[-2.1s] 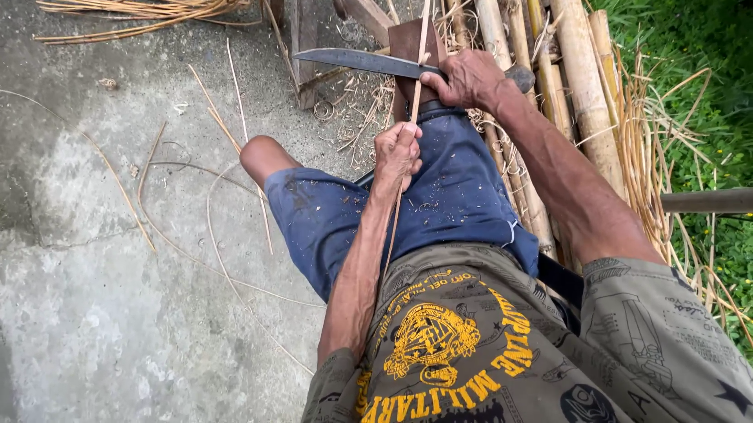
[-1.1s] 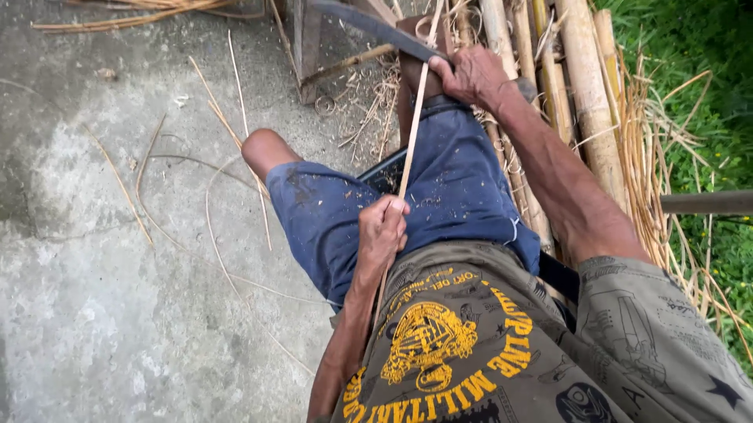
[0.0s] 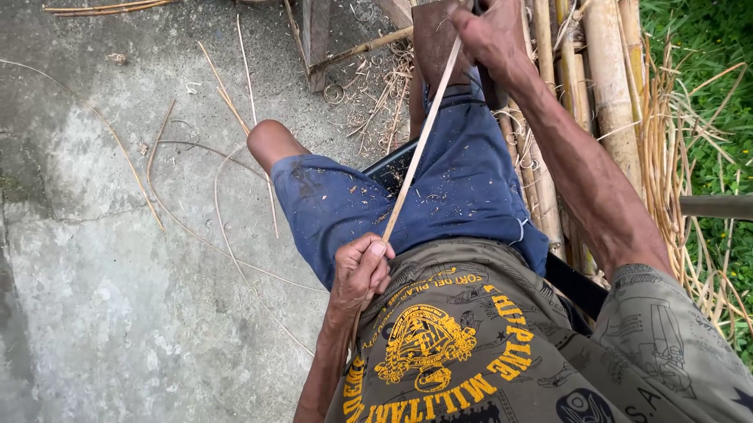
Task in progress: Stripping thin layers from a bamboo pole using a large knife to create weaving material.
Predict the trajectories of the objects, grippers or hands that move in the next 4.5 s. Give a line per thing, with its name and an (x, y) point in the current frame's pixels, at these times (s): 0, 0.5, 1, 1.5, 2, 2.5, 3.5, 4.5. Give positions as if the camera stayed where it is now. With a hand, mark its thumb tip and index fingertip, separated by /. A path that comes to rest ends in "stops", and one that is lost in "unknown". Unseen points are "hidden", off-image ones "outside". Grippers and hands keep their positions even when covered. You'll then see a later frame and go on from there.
large knife with dark handle: (479, 9) (474, 62) (475, 62) (474, 36) (462, 19) (441, 35) (425, 56) (422, 47)
long thin bamboo strip: (416, 159) (425, 155) (426, 144) (422, 132) (429, 84) (421, 119) (422, 121) (422, 154)
left hand: (382, 245)/(391, 259) (395, 250)/(400, 257) (389, 233)/(393, 236) (392, 220)/(398, 229) (428, 82)/(434, 98) (420, 123)/(425, 139) (421, 123)/(427, 135) (413, 181)/(419, 194)
right hand: (453, 12)/(463, 29) outside/(454, 6) outside outside (470, 20)/(484, 58) (453, 50)/(479, 59) (437, 65)/(472, 73) (435, 61)/(463, 68)

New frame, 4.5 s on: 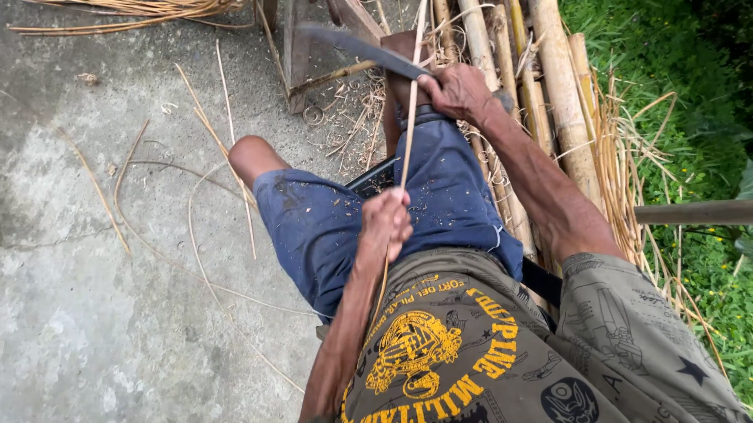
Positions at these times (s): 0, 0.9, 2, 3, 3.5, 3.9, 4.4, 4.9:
large knife with dark handle: (406, 68) (420, 70) (421, 47) (413, 66) (416, 70) (414, 71) (417, 61) (433, 35)
long thin bamboo strip: (406, 165) (406, 130) (396, 179) (403, 154) (413, 124) (410, 135) (404, 175) (398, 142)
left hand: (398, 190)/(403, 202) (403, 130)/(409, 146) (379, 237)/(386, 252) (401, 164)/(409, 177) (415, 121)/(422, 134) (408, 137)/(415, 149) (399, 188)/(404, 200) (393, 147)/(404, 163)
right hand: (418, 80)/(443, 88) (423, 80)/(453, 83) (430, 62)/(460, 80) (424, 74)/(457, 82) (427, 82)/(458, 86) (424, 81)/(455, 88) (428, 72)/(456, 84) (451, 45)/(455, 79)

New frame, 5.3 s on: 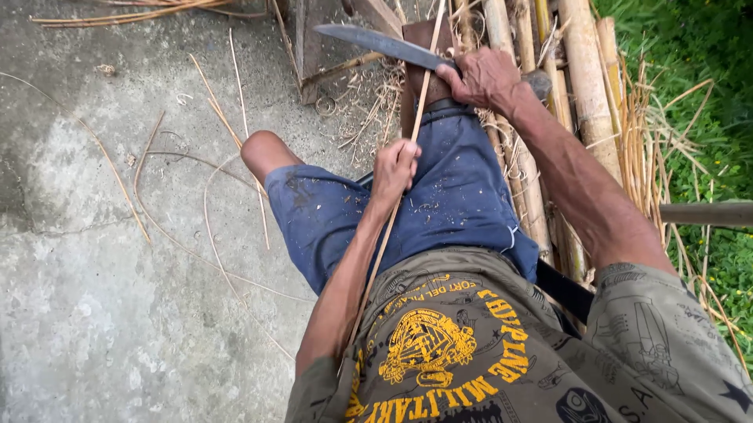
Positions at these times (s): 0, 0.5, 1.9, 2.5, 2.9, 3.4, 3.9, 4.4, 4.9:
large knife with dark handle: (426, 59) (422, 75) (449, 26) (433, 70) (435, 68) (448, 35) (442, 54) (436, 75) (432, 72)
long thin bamboo strip: (413, 141) (418, 121) (408, 159) (425, 135) (418, 165) (414, 184) (410, 190) (428, 137) (419, 168)
left hand: (413, 142)/(419, 157) (421, 112)/(426, 125) (404, 168)/(411, 184) (425, 138)/(431, 151) (417, 172)/(422, 184) (393, 251)/(400, 267) (403, 211)/(407, 224) (428, 139)/(432, 153) (420, 175)/(426, 189)
right hand: (439, 73)/(465, 83) (431, 84)/(467, 86) (466, 35)/(471, 73) (440, 81)/(478, 88) (445, 76)/(474, 85) (457, 46)/(476, 73) (456, 62)/(475, 86) (442, 87)/(482, 93) (439, 79)/(473, 91)

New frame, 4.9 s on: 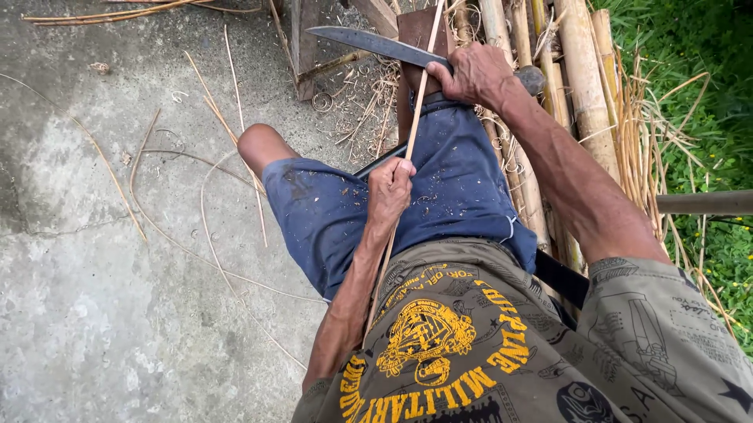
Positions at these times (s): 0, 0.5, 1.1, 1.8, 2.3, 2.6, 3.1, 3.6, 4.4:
large knife with dark handle: (421, 58) (419, 56) (418, 55) (473, 19) (437, 40) (425, 61) (426, 61) (426, 51) (473, 20)
long thin bamboo strip: (408, 155) (403, 173) (402, 175) (395, 158) (404, 142) (419, 124) (412, 128) (406, 168) (399, 141)
left hand: (409, 163)/(416, 177) (400, 183)/(408, 196) (395, 211)/(402, 225) (391, 165)/(400, 183) (405, 147)/(411, 161) (421, 104)/(428, 119) (413, 121)/(418, 136) (401, 177)/(409, 191) (396, 143)/(404, 157)
right hand: (428, 65)/(463, 77) (428, 64)/(463, 81) (428, 66)/(461, 84) (481, 21)/(481, 64) (445, 47)/(470, 64) (434, 71)/(465, 70) (433, 72)/(469, 78) (434, 64)/(467, 76) (484, 25)/(483, 61)

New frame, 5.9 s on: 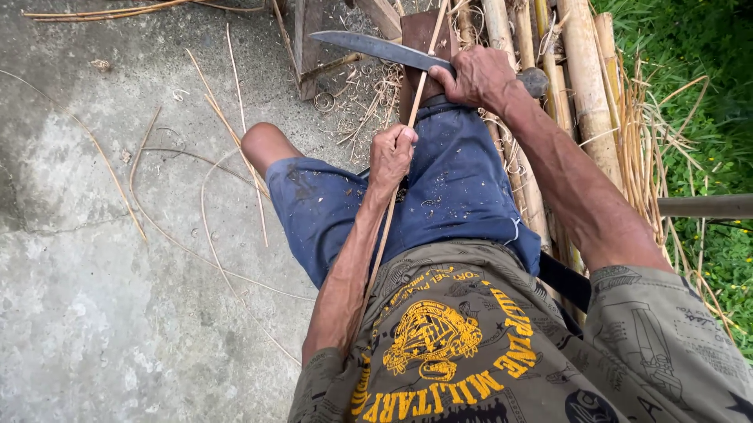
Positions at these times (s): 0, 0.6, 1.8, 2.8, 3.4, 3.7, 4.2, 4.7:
large knife with dark handle: (424, 61) (426, 55) (428, 59) (425, 53) (487, 8) (497, 19) (438, 31) (425, 71)
long thin bamboo strip: (408, 132) (403, 163) (409, 128) (396, 179) (353, 194) (375, 148) (418, 121) (423, 106)
left hand: (411, 133)/(416, 145) (401, 170)/(408, 178) (407, 126)/(413, 134) (394, 197)/(399, 206) (349, 228)/(364, 223) (378, 145)/(388, 134) (420, 121)/(427, 121) (426, 102)/(431, 118)
right hand: (432, 73)/(465, 81) (432, 72)/(466, 86) (435, 66)/(474, 79) (430, 64)/(473, 77) (485, 14)/(488, 52) (478, 24)/(481, 59) (452, 42)/(470, 61) (434, 83)/(473, 79)

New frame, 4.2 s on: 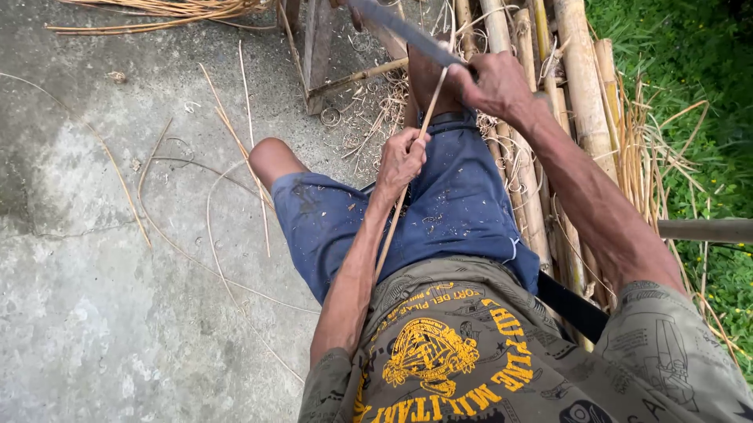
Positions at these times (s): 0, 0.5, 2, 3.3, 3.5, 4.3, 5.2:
large knife with dark handle: (441, 55) (428, 92) (432, 63) (434, 67) (428, 79) (425, 80) (444, 53)
long thin bamboo strip: (420, 139) (425, 125) (409, 180) (415, 169) (423, 124) (420, 131) (406, 188)
left hand: (422, 139)/(429, 139) (429, 122)/(434, 136) (392, 234)/(393, 239) (410, 180)/(416, 190) (422, 122)/(428, 135) (421, 135)/(427, 147) (375, 280)/(379, 288)
right hand: (453, 66)/(471, 83) (436, 104)/(474, 101) (442, 80)/(468, 103) (443, 78)/(463, 93) (437, 89)/(468, 98) (436, 94)/(466, 100) (449, 65)/(467, 85)

